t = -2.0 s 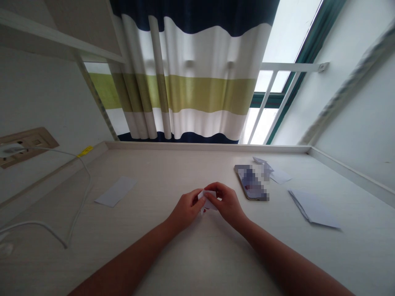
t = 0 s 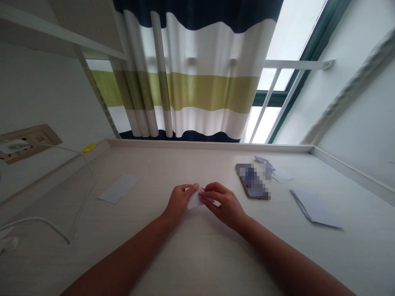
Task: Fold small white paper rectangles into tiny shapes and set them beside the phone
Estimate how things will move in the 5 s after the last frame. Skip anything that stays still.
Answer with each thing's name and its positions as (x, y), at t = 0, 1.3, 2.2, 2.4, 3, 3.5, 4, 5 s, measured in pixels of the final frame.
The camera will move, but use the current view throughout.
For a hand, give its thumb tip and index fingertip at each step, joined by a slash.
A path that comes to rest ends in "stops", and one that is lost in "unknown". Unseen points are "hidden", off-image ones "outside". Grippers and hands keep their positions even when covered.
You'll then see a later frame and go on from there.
small white folded paper: (199, 199) (203, 194) (204, 196) (204, 196) (202, 194) (201, 192) (201, 191) (207, 200)
left hand: (200, 184)/(203, 188) (209, 197)/(208, 189) (209, 196)/(207, 199) (209, 197)/(208, 199) (207, 194)/(207, 197) (204, 189)/(204, 193) (206, 189)/(204, 190) (206, 192)/(206, 190)
right hand: (203, 200)/(197, 197) (208, 188)/(209, 192) (207, 189)/(209, 192) (207, 189)/(210, 192) (206, 189)/(208, 193) (205, 191)/(207, 194) (206, 189)/(207, 193) (208, 189)/(211, 192)

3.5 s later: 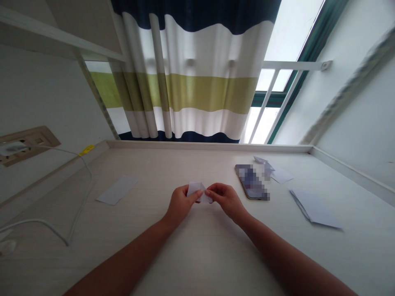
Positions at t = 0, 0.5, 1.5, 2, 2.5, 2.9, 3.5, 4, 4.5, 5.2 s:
small white folded paper: (200, 193) (200, 192) (206, 201) (207, 200) (208, 202) stops
left hand: (203, 190)/(203, 194) (204, 190)/(203, 191) (205, 193)/(205, 191) (209, 195)/(204, 189) (210, 197)/(209, 199) (210, 199)/(210, 201) (210, 198)/(209, 199) (211, 198)/(210, 202) stops

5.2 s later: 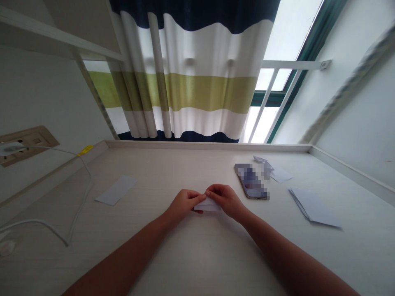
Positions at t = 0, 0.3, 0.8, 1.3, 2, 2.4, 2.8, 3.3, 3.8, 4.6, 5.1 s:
small white folded paper: (207, 203) (207, 203) (208, 203) (208, 203) (201, 194) (200, 195) (200, 196) (200, 193) (200, 196) (202, 199) (205, 195)
left hand: (210, 196)/(210, 202) (209, 196)/(210, 203) (208, 196)/(205, 205) (206, 193)/(204, 209) (202, 189)/(201, 196) (203, 190)/(201, 199) (202, 186)/(202, 199) (206, 194)/(203, 198) (204, 193)/(205, 198) (209, 197)/(206, 203) (208, 196)/(208, 199)
right hand: (206, 193)/(206, 198) (206, 192)/(206, 198) (205, 192)/(207, 197) (206, 190)/(208, 196) (205, 200)/(202, 193) (206, 196)/(204, 194) (207, 191)/(206, 194) (207, 191)/(206, 194) (204, 198)/(205, 197) (206, 195)/(207, 195) (207, 190)/(209, 187)

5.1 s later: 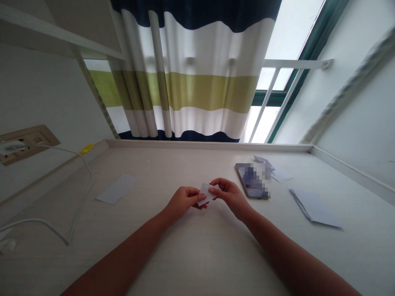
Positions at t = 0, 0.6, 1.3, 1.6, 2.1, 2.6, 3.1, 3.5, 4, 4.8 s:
small white folded paper: (206, 194) (205, 192) (203, 189) (203, 188) (202, 191) (204, 188) (205, 187) (204, 188) (203, 185) (203, 185)
left hand: (209, 196)/(209, 198) (206, 193)/(207, 196) (203, 190)/(203, 193) (203, 189)/(204, 191) (207, 193)/(206, 196) (203, 187)/(203, 193) (201, 187)/(201, 185) (201, 190)/(203, 186) stops
right hand: (208, 190)/(210, 186) (210, 186)/(210, 192) (209, 186)/(209, 190) (210, 187)/(209, 191) (205, 192)/(207, 197) (209, 187)/(209, 192) (210, 186)/(210, 189) (208, 191)/(206, 187) (210, 191)/(207, 183) (210, 188)/(208, 184)

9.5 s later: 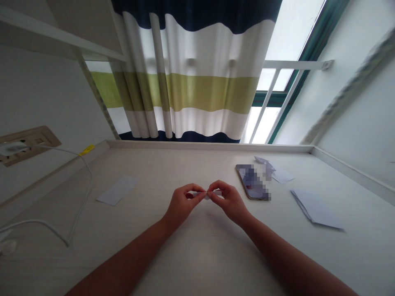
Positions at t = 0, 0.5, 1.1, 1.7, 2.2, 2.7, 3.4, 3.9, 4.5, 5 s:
small white folded paper: (206, 194) (206, 194) (207, 194) (205, 190) (203, 193) (203, 194) (207, 195) (208, 190) (211, 193) (214, 195)
right hand: (207, 192)/(209, 193) (207, 193)/(206, 193) (210, 188)/(209, 182) (206, 193)/(207, 190) (203, 199)/(203, 190) (205, 199)/(204, 189) (205, 197)/(201, 191) (208, 197)/(203, 192) (210, 197)/(207, 195) (212, 196)/(210, 191)

